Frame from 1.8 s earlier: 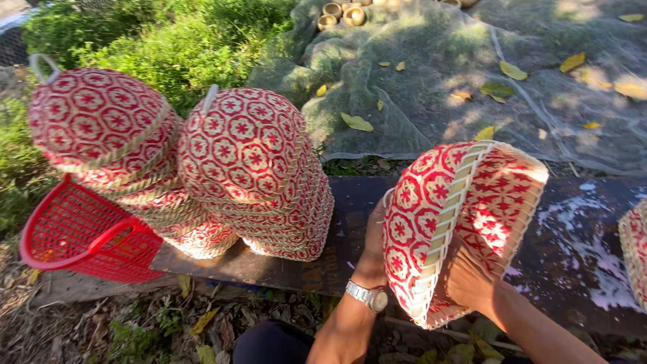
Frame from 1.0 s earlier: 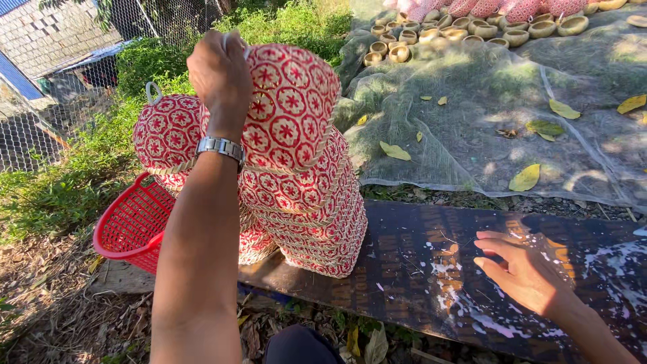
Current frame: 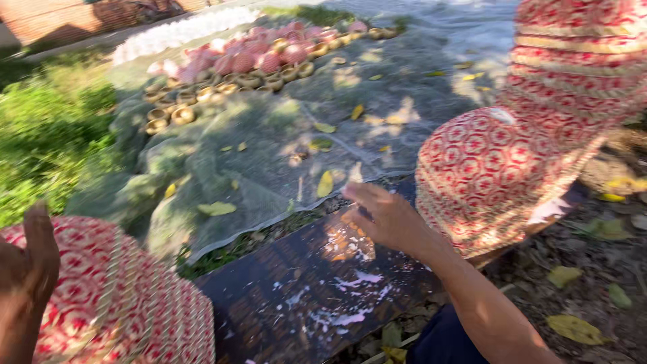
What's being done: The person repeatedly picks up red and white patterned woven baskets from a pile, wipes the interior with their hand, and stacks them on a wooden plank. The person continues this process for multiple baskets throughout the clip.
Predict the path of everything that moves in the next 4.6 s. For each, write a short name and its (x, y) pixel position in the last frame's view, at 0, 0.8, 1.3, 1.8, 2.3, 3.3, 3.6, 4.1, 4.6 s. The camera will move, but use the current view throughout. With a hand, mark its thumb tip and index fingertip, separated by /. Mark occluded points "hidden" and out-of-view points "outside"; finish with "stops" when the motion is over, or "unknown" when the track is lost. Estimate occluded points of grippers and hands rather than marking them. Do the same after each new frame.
red and white woven basket: (475, 162) (453, 85) (299, 236) (300, 236) (286, 233) (301, 274) (308, 272) (308, 272) (297, 269)
left hand: (56, 201)/outside (297, 253)/(290, 236) (244, 263)/(263, 243) (230, 278)/(249, 267) (225, 278)/(230, 250) (261, 296)/(246, 269) (268, 299)/(259, 270) (266, 304)/(257, 267) (257, 291)/(240, 265)
right hand: (356, 215)/(355, 195) (528, 34)/(528, 38) (341, 206)/(338, 188) (331, 228)/(328, 221) (310, 300)/(302, 293) (282, 310)/(278, 276) (292, 312)/(284, 275) (291, 312)/(281, 273) (285, 298)/(284, 273)

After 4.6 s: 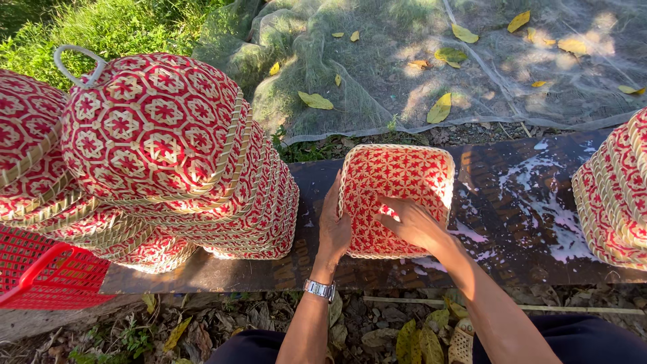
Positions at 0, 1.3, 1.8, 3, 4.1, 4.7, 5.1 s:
red and white woven basket: (396, 200) (341, 77) (106, 72) (141, 110) (128, 107) stops
red and white woven basket: (640, 147) hidden hidden hidden outside (436, 219) (403, 238)
left hand: (348, 206)/(340, 173) (269, 163)/(196, 123) outside/(26, 137) (61, 167)/(25, 151) (399, 228)/(407, 208) (391, 201)/(383, 181) (406, 221)/(393, 190)
right hand: (374, 223)/(378, 197) (466, 84)/(431, 23) (77, 40)/outside (281, 153)/(285, 111) outside (406, 182)/(417, 178) (399, 212)/(399, 219)

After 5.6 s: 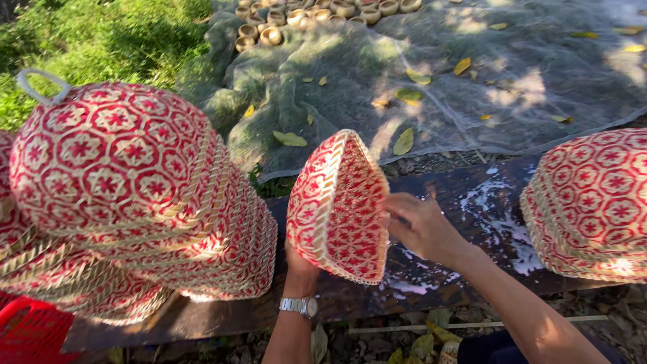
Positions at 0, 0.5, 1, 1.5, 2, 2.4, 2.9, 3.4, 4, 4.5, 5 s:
red and white woven basket: (339, 207) (360, 223) (369, 235) (362, 256) (356, 258) (348, 253) (360, 230) (376, 143) (353, 84) (156, 61) (167, 116)
left hand: (298, 216)/(311, 199) (308, 235)/(327, 221) (326, 232)/(347, 222) (300, 216)/(305, 217) (336, 233)/(341, 202) (324, 235)/(331, 193) (316, 223)/(311, 180) (299, 175)/(280, 146) (263, 186)/(195, 136) outside outside
right hand: (387, 227)/(382, 210) (339, 274)/(324, 236) (343, 278)/(327, 245) (330, 277)/(330, 245) (330, 279)/(335, 238) (330, 277)/(322, 238) (341, 241)/(330, 217) (385, 220)/(385, 205) (436, 124)/(399, 99) (174, 157)/(169, 144) (216, 194)/(223, 132)

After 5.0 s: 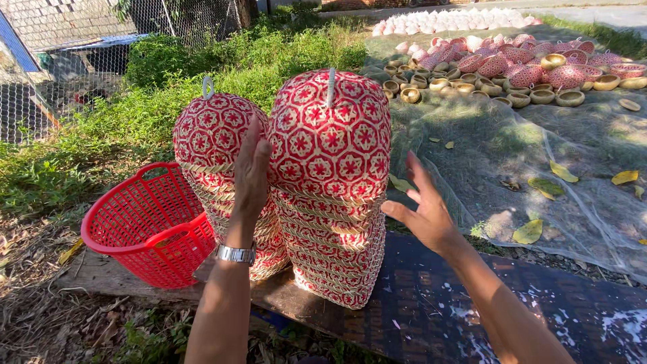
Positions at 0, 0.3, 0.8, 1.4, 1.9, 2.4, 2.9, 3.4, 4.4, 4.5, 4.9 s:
red and white woven basket: (330, 133) (331, 106) (329, 128) (333, 128) stops
red and white woven basket: outside outside outside outside outside outside outside (543, 270) (490, 292) (460, 262) (446, 276)
left hand: (269, 135)/(253, 109) (280, 98)/(270, 89) (282, 115)/(278, 117) (275, 101)/(270, 134) (263, 112)/(258, 101) (410, 231)/(413, 206) (477, 296)/(489, 273) (499, 284)/(470, 266) (459, 252)/(457, 237) (433, 243)/(439, 231) (398, 275)/(417, 265)
right hand: (384, 206)/(406, 160) (359, 175)/(384, 118) (361, 187)/(376, 141) (354, 193)/(368, 144) (426, 272)/(411, 231) outside outside (598, 244)/(605, 254) (574, 276)/(567, 279) (545, 280)/(540, 272) (433, 302)/(432, 263)

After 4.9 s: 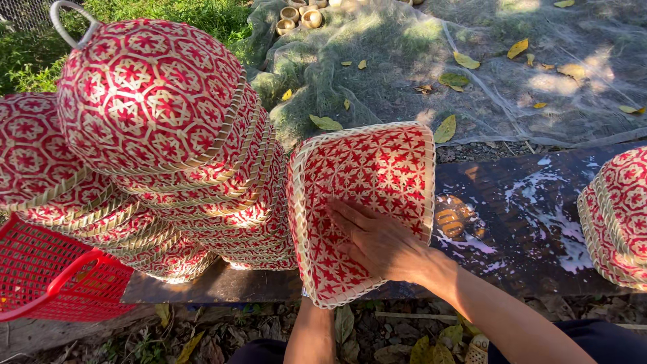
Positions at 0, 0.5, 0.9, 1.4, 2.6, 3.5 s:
red and white woven basket: (362, 210) (360, 206) (364, 221) (369, 221) (449, 93) (91, 44)
left hand: (314, 228)/(333, 211) (311, 227)/(337, 202) (312, 236)/(335, 212) (320, 231)/(343, 208) (338, 60)/(332, 20) outside
right hand: (340, 249)/(332, 210) (336, 256)/(330, 202) (340, 258)/(327, 217) (345, 259)/(338, 205) (471, 181)/(462, 149) (156, 83)/(215, 112)

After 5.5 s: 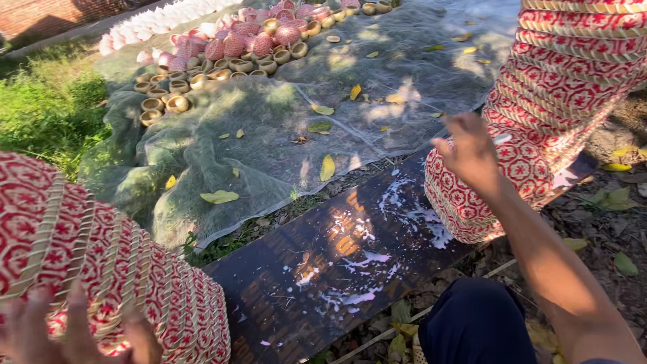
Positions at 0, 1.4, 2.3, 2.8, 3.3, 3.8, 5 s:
nested red and white woven baskets: (490, 177) (416, 122) (436, 190) stops
red and white woven basket: hidden (312, 233) (325, 253) (322, 236) (286, 236) (287, 235) (464, 139)
left hand: (134, 305)/(86, 290) (263, 245)/(275, 232) (268, 266)/(283, 258) (261, 253)/(276, 246) (265, 250)/(267, 248) (272, 245)/(274, 251) (230, 298)/(238, 277)
right hand: (431, 146)/(443, 121) (471, 95)/(470, 100) (310, 205)/(319, 203) (303, 171)/(316, 175) (279, 256)/(274, 224) (276, 242)/(271, 217) (460, 160)/(445, 147)

